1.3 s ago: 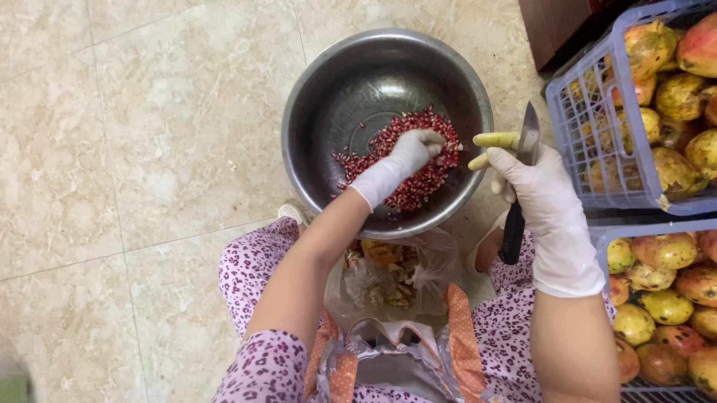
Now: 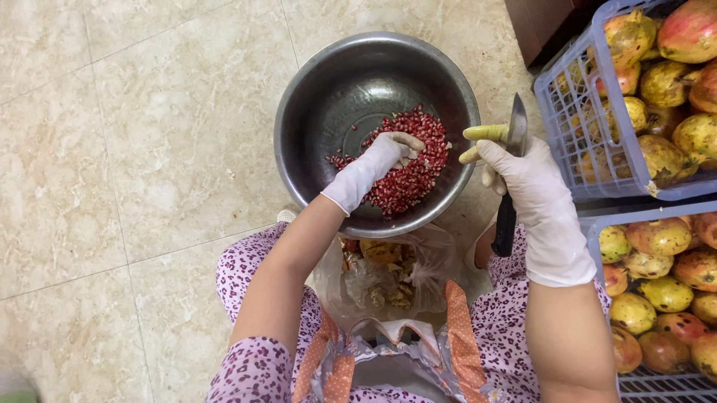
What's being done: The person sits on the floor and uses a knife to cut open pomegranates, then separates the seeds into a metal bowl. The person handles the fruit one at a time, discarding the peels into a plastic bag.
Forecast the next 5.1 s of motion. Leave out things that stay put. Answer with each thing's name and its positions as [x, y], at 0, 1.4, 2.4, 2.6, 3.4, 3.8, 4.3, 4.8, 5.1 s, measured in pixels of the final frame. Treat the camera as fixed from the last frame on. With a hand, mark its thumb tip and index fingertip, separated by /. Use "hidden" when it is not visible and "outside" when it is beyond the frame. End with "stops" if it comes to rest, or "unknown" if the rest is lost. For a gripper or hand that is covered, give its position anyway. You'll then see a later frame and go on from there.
black-handled knife: [511, 177] [510, 174] [511, 169] [510, 170] [485, 203] [485, 176] [480, 173] [479, 175] [496, 166]
left hand: [411, 153]/[420, 147] [445, 153]/[444, 147] [391, 119]/[390, 116] [410, 176]/[419, 177] [382, 135]/[387, 133] [370, 142]/[368, 138] [392, 120]/[391, 119] [402, 126]/[400, 125] [391, 119]/[391, 114]
right hand: [481, 144]/[471, 134] [479, 144]/[471, 134] [477, 142]/[469, 134] [479, 142]/[471, 133] [465, 164]/[483, 157] [468, 158]/[489, 150] [467, 161]/[488, 151] [465, 160]/[487, 151] [473, 156]/[497, 138]

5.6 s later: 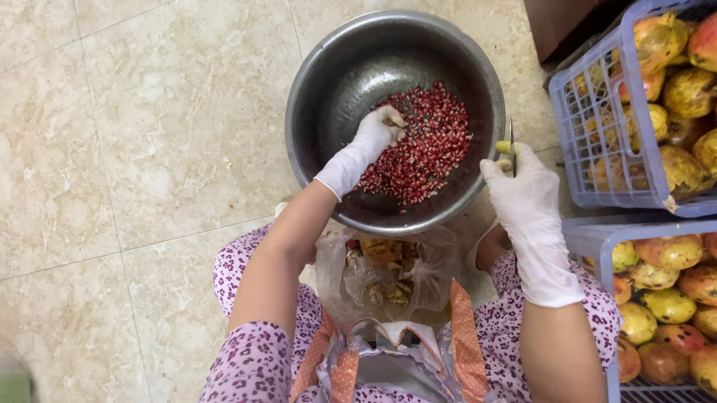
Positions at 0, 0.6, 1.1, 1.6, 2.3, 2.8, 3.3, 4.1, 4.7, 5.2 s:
black-handled knife: [513, 177] [511, 185] [494, 197] [449, 215] [498, 199] [516, 196] [518, 195] [519, 200] [521, 195] [515, 207]
left hand: [399, 132]/[402, 126] [410, 150]/[410, 147] [391, 157]/[398, 151] [408, 170]/[411, 176] [385, 245]/[387, 244] [370, 162]/[372, 160] [396, 145]/[394, 145] [379, 284]/[397, 271] [393, 159]/[396, 157] [383, 166]/[382, 166]
right hand: [485, 162]/[501, 147] [483, 167]/[498, 151] [458, 172]/[462, 157] [409, 187]/[413, 170] [467, 171]/[470, 165] [481, 167]/[485, 164] [481, 166]/[485, 165] [485, 168]/[487, 168] [487, 162]/[489, 163] [500, 157]/[487, 163]

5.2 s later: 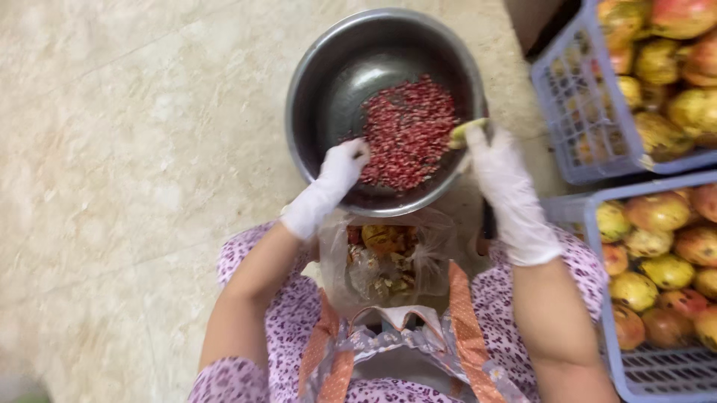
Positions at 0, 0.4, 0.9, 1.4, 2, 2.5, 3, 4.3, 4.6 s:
black-handled knife: [488, 174] [559, 160] [667, 206] [668, 221] [549, 221] [434, 222] [437, 221] [440, 201] [440, 206]
red-yellow pomegranate: [658, 212] [658, 212] [658, 212] [650, 205] [391, 173] [365, 165] [367, 164] stops
left hand: [369, 154]/[368, 154] [385, 247]/[398, 237] [388, 249]/[398, 234] [391, 261]/[400, 239] [364, 137]/[412, 152] [357, 166]/[358, 139] [380, 180]/[361, 139] [350, 149]/[377, 156] [358, 154]/[365, 145]
right hand: [469, 128]/[459, 136] [570, 110]/[560, 98] [630, 201]/[686, 176] [625, 208]/[692, 204] [412, 173]/[428, 125] [398, 191]/[397, 154] [397, 186]/[399, 153] [400, 187]/[395, 151] [403, 183]/[395, 155]

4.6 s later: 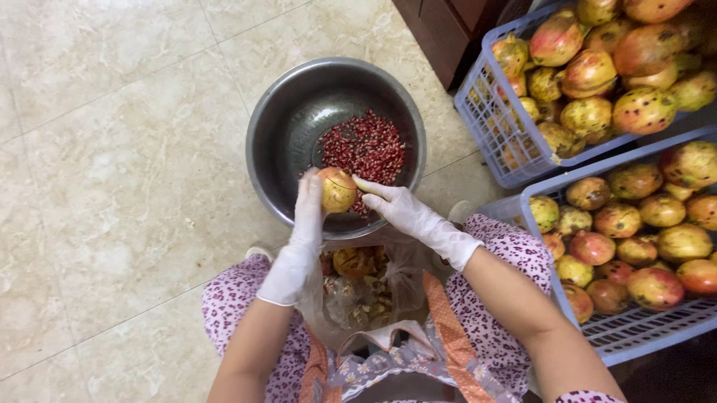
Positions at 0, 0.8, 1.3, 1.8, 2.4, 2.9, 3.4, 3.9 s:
black-handled knife: [398, 218] [385, 218] [387, 230] [401, 220] [403, 224] [405, 225] [400, 226] [397, 226]
red-yellow pomegranate: [334, 190] [338, 200] [342, 199] [334, 199] [340, 211] stops
left hand: [321, 180]/[326, 172] [319, 179]/[349, 189] [326, 181]/[349, 183] [330, 213]/[340, 174] [337, 233]/[343, 173] [343, 234]/[347, 178] stops
right hand: [363, 201]/[354, 177] [360, 205]/[353, 177] [367, 185]/[355, 182] [376, 173]/[386, 201] [369, 185]/[366, 164] [365, 185]/[365, 155] [370, 178]/[371, 159] [361, 183]/[364, 158]

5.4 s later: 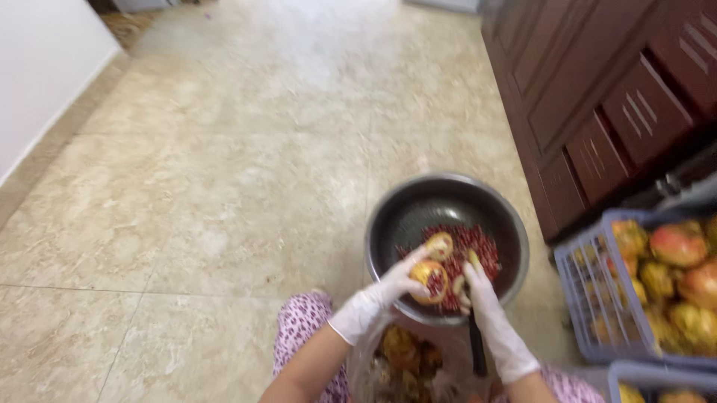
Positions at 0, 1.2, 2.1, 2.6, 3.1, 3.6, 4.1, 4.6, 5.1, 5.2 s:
black-handled knife: [473, 319] [470, 324] [485, 310] [463, 344] [459, 323] [458, 312] [476, 315] [461, 328] [458, 308] [458, 308]
red-yellow pomegranate: [427, 282] [431, 289] [423, 275] [405, 242] [422, 256] [421, 262] [425, 253] [430, 254] [423, 257] [423, 258]
pomegranate peel cap: [439, 246] [449, 249] [453, 251] hidden hidden hidden hidden hidden hidden hidden
left hand: [426, 293]/[434, 248] [426, 309]/[444, 254] [409, 290]/[437, 255] [400, 239]/[407, 223] [432, 257]/[426, 240] [419, 237]/[431, 250] [415, 232]/[431, 239] [439, 252]/[424, 240] [417, 241]/[427, 245] [418, 238]/[432, 251]
right hand: [467, 266]/[472, 252] [460, 269]/[455, 250] [476, 262]/[461, 247] [437, 300]/[429, 275] [434, 284]/[440, 255] [434, 295]/[444, 257] [452, 288]/[458, 254] [443, 282]/[451, 255] [436, 290]/[451, 250] [435, 292]/[449, 253]

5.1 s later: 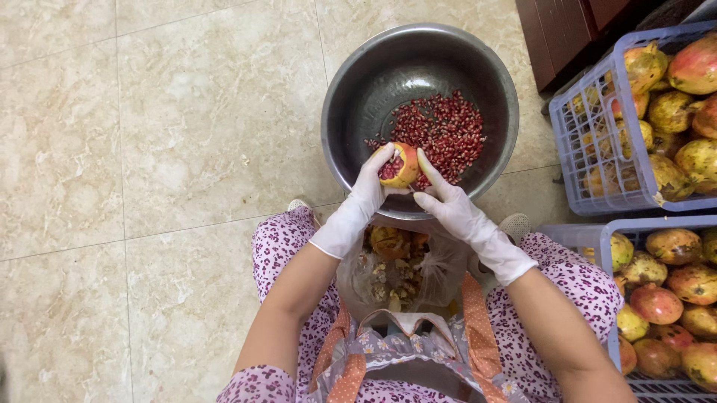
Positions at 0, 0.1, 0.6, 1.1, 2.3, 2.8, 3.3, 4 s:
black-handled knife: [443, 213] [442, 212] [459, 207] [447, 230] [447, 230] [443, 215] [447, 230] [442, 217]
left hand: [387, 149]/[401, 151] [388, 146]/[408, 156] [382, 140]/[399, 145] [403, 154]/[396, 136] [391, 143]/[395, 135] [386, 144]/[399, 146] [383, 138]/[386, 138] [392, 143]/[396, 139]
right hand: [416, 198]/[427, 151] [416, 201]/[425, 154] [429, 189]/[433, 151] [422, 188]/[417, 161] [422, 190]/[416, 162] [417, 194]/[424, 154] [417, 196]/[416, 167] [415, 192]/[421, 154]

